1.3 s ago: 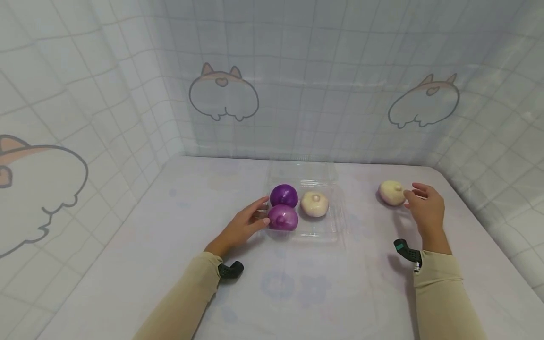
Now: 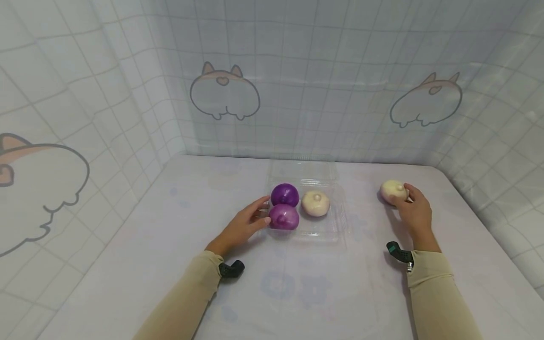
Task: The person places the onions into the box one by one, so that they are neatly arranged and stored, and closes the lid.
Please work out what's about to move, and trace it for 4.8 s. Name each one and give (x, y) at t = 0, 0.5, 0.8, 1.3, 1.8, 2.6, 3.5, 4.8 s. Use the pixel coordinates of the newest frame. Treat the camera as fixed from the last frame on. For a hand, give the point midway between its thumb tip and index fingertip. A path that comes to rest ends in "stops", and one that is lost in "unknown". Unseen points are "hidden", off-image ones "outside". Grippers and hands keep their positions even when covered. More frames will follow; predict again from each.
white onion with purple underside: (394, 192) (397, 192) (396, 193) (391, 193) (382, 192) (367, 191) stops
right hand: (396, 190) (399, 190) (399, 191) (392, 189) (383, 188) (368, 187) (365, 185) (365, 182)

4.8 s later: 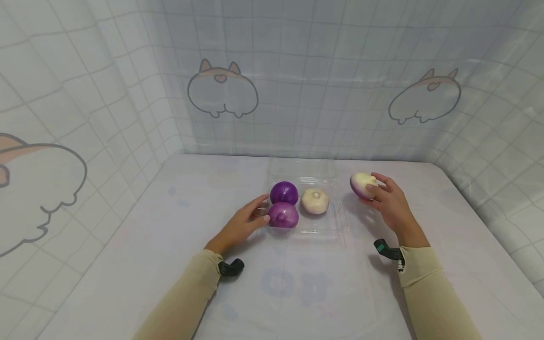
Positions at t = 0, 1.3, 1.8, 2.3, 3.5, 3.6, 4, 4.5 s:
white onion with purple underside: (364, 185) (356, 179) (347, 183) (339, 187) (325, 204) (323, 205) (319, 211) (318, 213)
right hand: (364, 179) (356, 173) (347, 177) (337, 183) (320, 201) (318, 203) (314, 210) (312, 212)

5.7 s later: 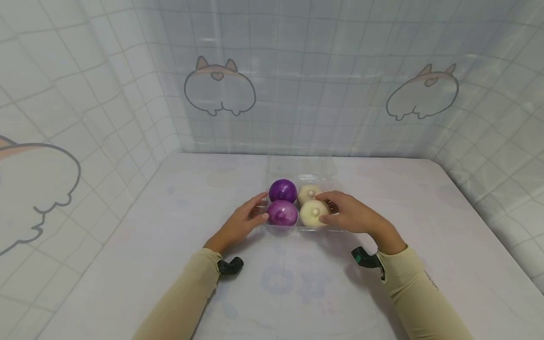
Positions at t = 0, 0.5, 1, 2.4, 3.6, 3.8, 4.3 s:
left hand: (259, 205) (260, 206) (259, 205) (259, 204) (254, 188) (254, 185) (250, 175)
right hand: (311, 210) (310, 212) (309, 212) (317, 199) (341, 183) (340, 182) (336, 175)

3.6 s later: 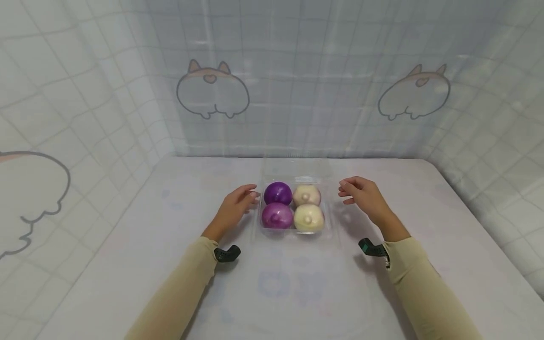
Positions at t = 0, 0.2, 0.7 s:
left hand: (248, 191) (249, 187) (244, 178)

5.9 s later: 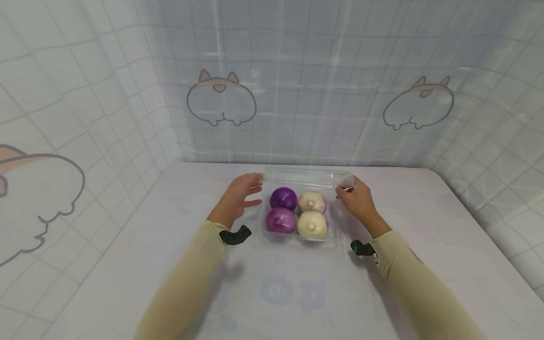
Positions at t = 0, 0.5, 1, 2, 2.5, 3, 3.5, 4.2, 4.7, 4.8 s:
left hand: (254, 176) (254, 184) (254, 189) (254, 197) (255, 199) (255, 203) (255, 204) (253, 210) stops
right hand: (333, 189) (337, 191) (342, 190) (339, 196) (339, 198) (340, 202) (341, 205) (344, 209) stops

